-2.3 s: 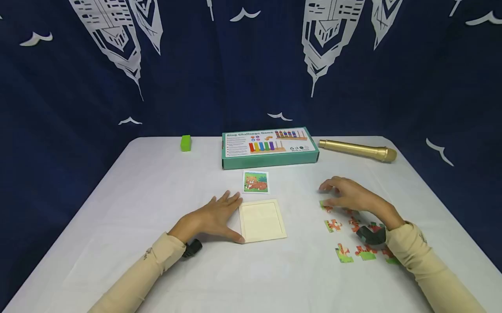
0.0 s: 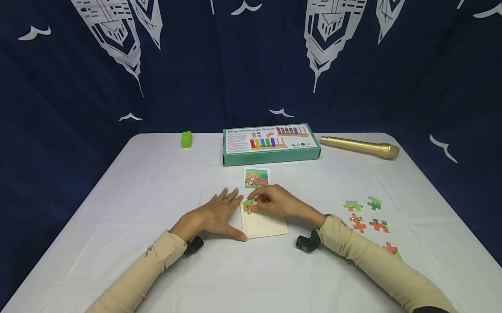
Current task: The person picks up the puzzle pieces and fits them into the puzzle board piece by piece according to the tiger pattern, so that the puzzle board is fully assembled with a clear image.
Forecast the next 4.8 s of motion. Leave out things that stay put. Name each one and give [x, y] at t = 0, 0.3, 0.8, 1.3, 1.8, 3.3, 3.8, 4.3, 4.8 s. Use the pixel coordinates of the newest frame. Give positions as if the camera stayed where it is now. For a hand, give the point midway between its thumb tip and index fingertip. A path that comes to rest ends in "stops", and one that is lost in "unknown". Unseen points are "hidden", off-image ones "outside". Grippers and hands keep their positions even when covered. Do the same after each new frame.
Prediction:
green and orange edge puzzle piece: [353, 206] [353, 206] [353, 206] [353, 206] [353, 206] [352, 204] [350, 202] [344, 195] [315, 187]
right hand: [256, 205] [256, 207] [257, 208] [256, 208] [261, 197] [357, 204] [356, 203] [349, 194] [320, 185]

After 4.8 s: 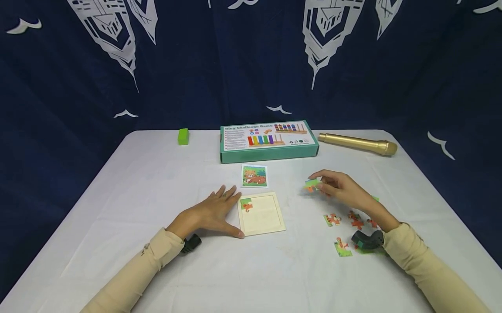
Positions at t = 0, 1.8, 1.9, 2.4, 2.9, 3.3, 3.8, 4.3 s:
green and orange edge puzzle piece: [313, 185] [256, 202] stops
right hand: [318, 182] [265, 200] [265, 200] [266, 204] [264, 202] [285, 194] [358, 188] [373, 200]

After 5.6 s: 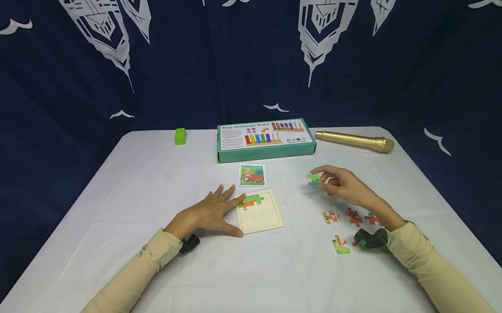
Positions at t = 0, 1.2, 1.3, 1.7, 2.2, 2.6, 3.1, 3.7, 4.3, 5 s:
green corner puzzle piece: [315, 179] [266, 196] stops
right hand: [320, 181] [274, 196] [274, 196] [273, 196] [274, 198] [272, 197] [292, 189] [337, 216] [336, 217] [337, 210]

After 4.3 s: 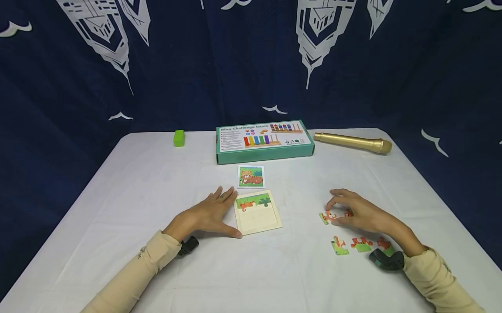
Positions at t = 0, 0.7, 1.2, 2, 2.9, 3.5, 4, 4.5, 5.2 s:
tiger face puzzle piece: [327, 217] [328, 209] [323, 202] [264, 206] [244, 211] stops
right hand: [335, 218] [336, 211] [329, 203] [271, 207] [250, 214] [251, 216] [252, 216] [256, 215] [272, 208]

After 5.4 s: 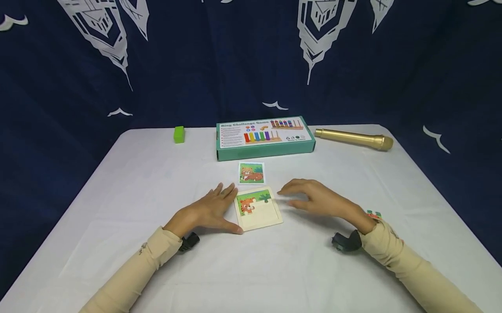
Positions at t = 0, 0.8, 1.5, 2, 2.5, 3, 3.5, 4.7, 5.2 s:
orange tiger body puzzle piece: [352, 214] [352, 214] [353, 209] [346, 206] [314, 195] [292, 192] [281, 195] [259, 206] [257, 206]
right hand: [289, 201] [355, 214] [354, 211] [349, 202] [319, 193] [297, 189] [284, 189] [264, 202] [262, 202]

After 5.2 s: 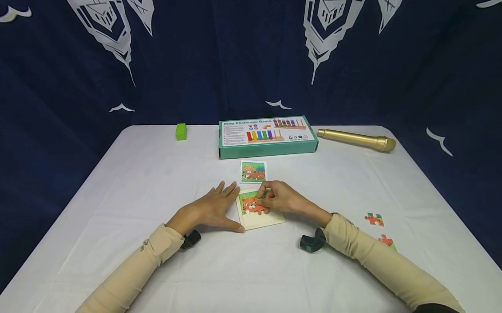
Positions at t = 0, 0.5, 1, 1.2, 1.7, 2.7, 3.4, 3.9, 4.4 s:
orange and teal puzzle piece: [374, 219] [374, 219] [374, 219] [374, 219] [374, 219] [374, 219] [375, 217] [374, 214] [353, 197]
right hand: [264, 202] [263, 200] [263, 200] [263, 201] [272, 193] [383, 202] [383, 219] [381, 213] [360, 195]

